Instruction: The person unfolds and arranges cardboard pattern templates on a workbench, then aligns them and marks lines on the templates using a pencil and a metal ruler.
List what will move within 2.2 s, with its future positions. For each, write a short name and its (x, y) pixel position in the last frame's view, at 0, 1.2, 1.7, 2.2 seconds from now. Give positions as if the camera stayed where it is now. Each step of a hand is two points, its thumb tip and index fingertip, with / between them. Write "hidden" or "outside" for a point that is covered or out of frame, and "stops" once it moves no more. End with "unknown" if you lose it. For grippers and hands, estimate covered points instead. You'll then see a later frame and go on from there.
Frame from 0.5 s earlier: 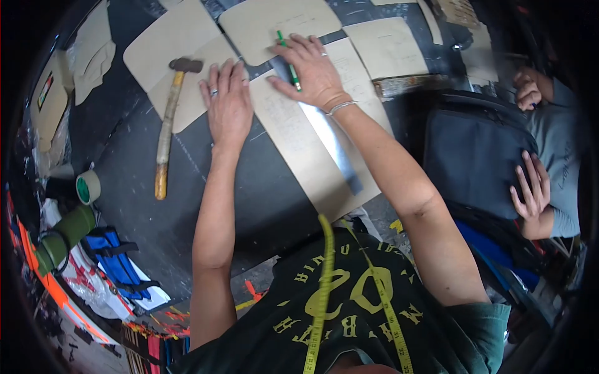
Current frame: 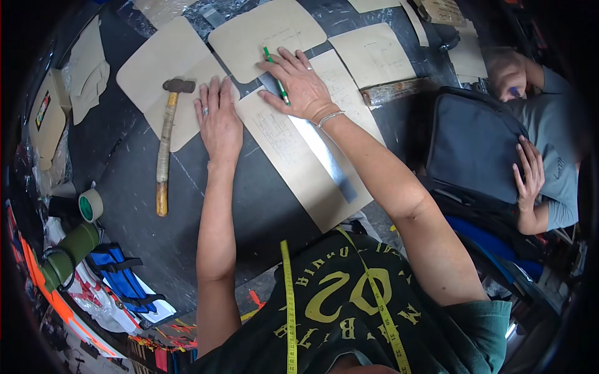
left hand: (229, 100)/(226, 78) (247, 49)/(222, 17) (235, 45)/(219, 22) (233, 46)/(231, 32)

